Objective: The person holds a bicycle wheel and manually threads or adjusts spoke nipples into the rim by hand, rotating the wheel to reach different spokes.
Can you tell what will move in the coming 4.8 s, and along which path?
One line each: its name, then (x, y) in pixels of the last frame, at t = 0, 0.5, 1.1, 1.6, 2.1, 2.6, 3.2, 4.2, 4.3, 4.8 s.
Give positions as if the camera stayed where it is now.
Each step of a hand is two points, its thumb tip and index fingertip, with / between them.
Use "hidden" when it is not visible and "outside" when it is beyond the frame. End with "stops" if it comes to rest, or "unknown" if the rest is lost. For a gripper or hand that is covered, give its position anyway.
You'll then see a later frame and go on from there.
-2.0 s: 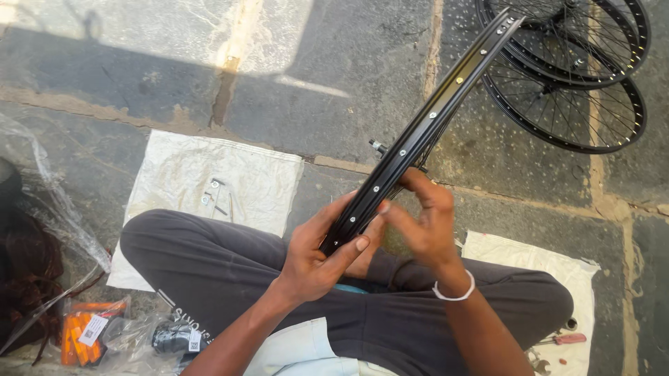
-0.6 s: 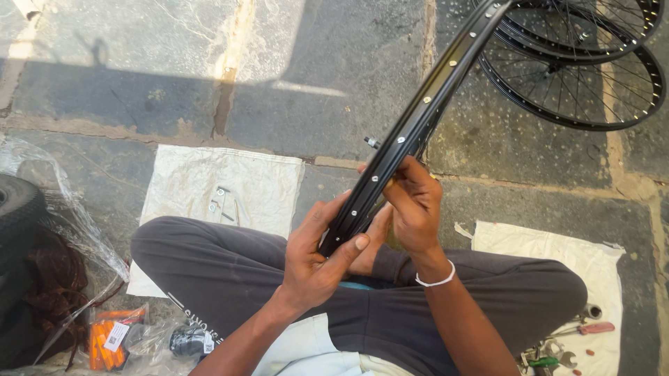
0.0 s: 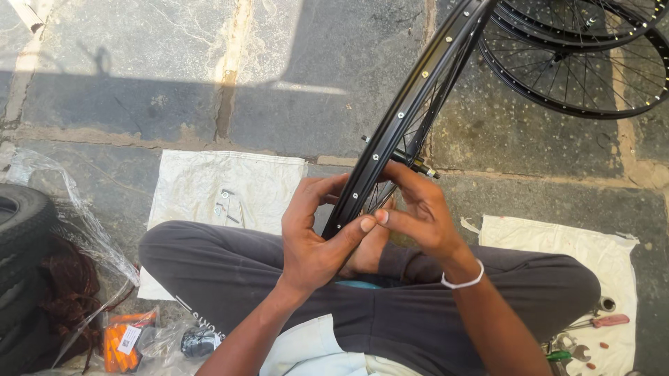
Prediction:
left hand: (371, 219)/(350, 176) (369, 220)/(355, 190) (362, 246)/(348, 202) (360, 223)/(347, 176) (378, 209)/(358, 171) (371, 207)/(370, 165) (376, 205)/(360, 172) (375, 204)/(353, 159) (377, 208)/(360, 169) (375, 217)/(358, 172)
right hand: (379, 217)/(367, 172) (358, 206)/(360, 179) (388, 179)/(384, 165) (385, 172)/(391, 153) (381, 200)/(358, 156) (364, 195)/(377, 178) (374, 198)/(365, 164) (393, 198)/(381, 153) (382, 196)/(367, 152) (371, 180)/(385, 168)

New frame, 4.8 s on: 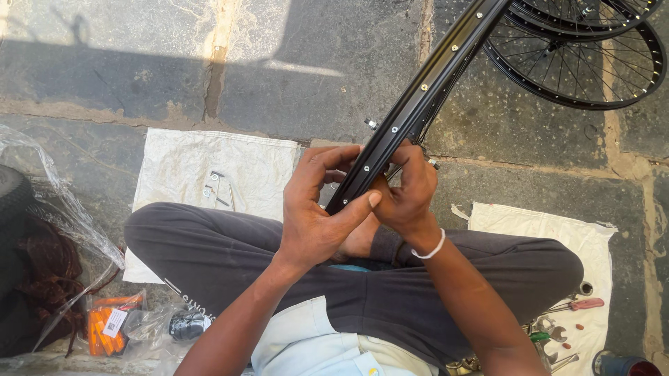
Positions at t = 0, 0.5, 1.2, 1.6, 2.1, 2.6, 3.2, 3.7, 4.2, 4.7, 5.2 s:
black spoked bicycle wheel: (413, 110) (414, 112) (402, 112) (400, 110) (398, 112) (421, 98) (424, 97) (414, 96) (415, 105) (419, 99) (411, 103)
left hand: (373, 199)/(357, 153) (368, 208)/(338, 147) (374, 201)/(359, 171) (376, 200)/(369, 157) (373, 197)/(365, 159) (385, 202)/(377, 160) (385, 198)/(359, 156) (383, 197)/(366, 164) (379, 217)/(365, 155) (384, 201)/(368, 144) (376, 198)/(356, 155)
right hand: (368, 162)/(382, 151) (391, 162)/(389, 150) (369, 198)/(356, 157) (370, 180)/(385, 155) (361, 189)/(372, 170) (365, 200)/(389, 176) (382, 177)/(399, 160) (363, 188)/(365, 156) (375, 194)/(390, 174) (380, 181)/(384, 156) (359, 170)/(373, 154)

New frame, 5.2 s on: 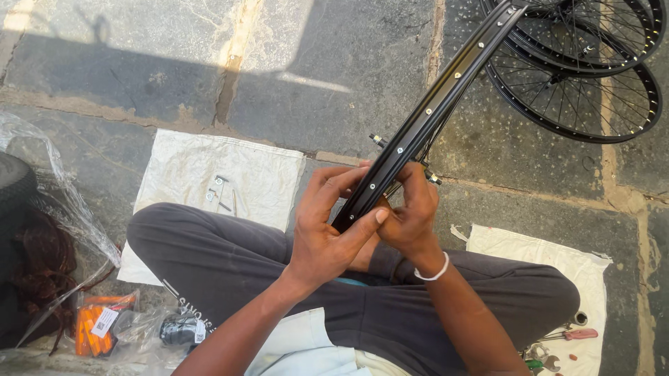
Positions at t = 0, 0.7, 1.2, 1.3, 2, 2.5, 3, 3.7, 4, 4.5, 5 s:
black spoked bicycle wheel: (422, 123) (431, 137) (422, 128) (423, 121) (430, 120) (434, 123) (430, 122) (438, 126) (441, 130) (435, 123) (437, 125)
left hand: (383, 213)/(367, 169) (378, 239)/(368, 186) (394, 214)/(375, 173) (391, 210)/(373, 183) (392, 213)/(388, 175) (390, 216)/(366, 171) (388, 215)/(371, 173) (392, 222)/(392, 171) (399, 222)/(382, 210) (392, 220)/(378, 174) (386, 229)/(381, 179)
right hand: (367, 184)/(381, 169) (399, 199)/(404, 180) (392, 213)/(389, 166) (391, 208)/(373, 164) (388, 196)/(405, 164) (364, 191)/(391, 175) (394, 203)/(390, 164) (380, 211)/(396, 191) (402, 217)/(380, 177) (371, 193)/(393, 172) (432, 180)/(439, 167)

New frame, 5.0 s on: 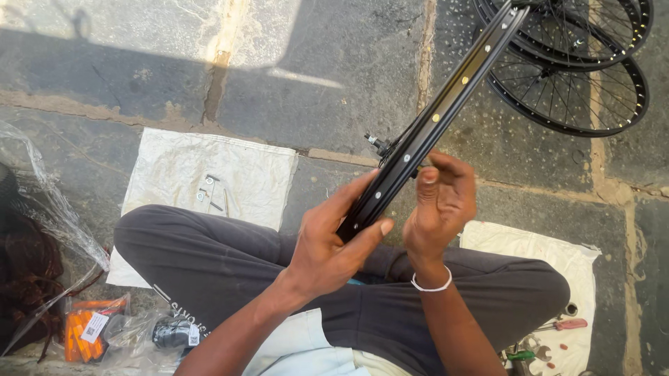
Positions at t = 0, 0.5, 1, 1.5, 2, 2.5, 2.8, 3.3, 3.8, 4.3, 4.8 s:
black spoked bicycle wheel: (431, 123) (417, 124) (412, 121) (437, 125) (422, 118) (414, 116) (423, 119) (428, 120) (436, 121) (427, 128) (424, 130)
left hand: (381, 229)/(375, 178) (383, 210)/(366, 177) (375, 208)/(370, 156) (385, 227)/(364, 173) (391, 216)/(380, 156) (389, 207)/(369, 178) (387, 211)/(371, 163) (391, 212)/(370, 172) (388, 221)/(373, 182) (380, 235)/(358, 182) (367, 242)/(363, 205)
right hand: (426, 178)/(433, 165) (384, 203)/(365, 163) (366, 190)/(378, 173) (377, 192)/(398, 174) (407, 179)/(417, 165) (380, 191)/(362, 165) (375, 201)/(398, 180) (378, 203)/(369, 178) (410, 204)/(372, 177) (378, 190)/(389, 176) (402, 190)/(395, 173)

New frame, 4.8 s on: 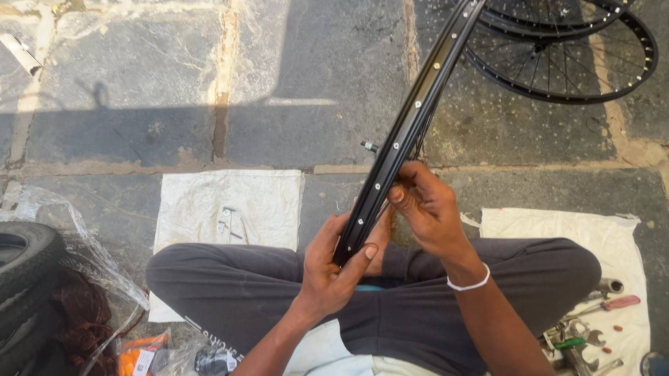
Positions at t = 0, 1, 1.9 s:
left hand: (371, 248)/(362, 213) (370, 224)/(350, 187) (371, 238)/(357, 193)
right hand: (395, 192)/(387, 177) (354, 202)/(361, 176) (389, 192)/(390, 174)

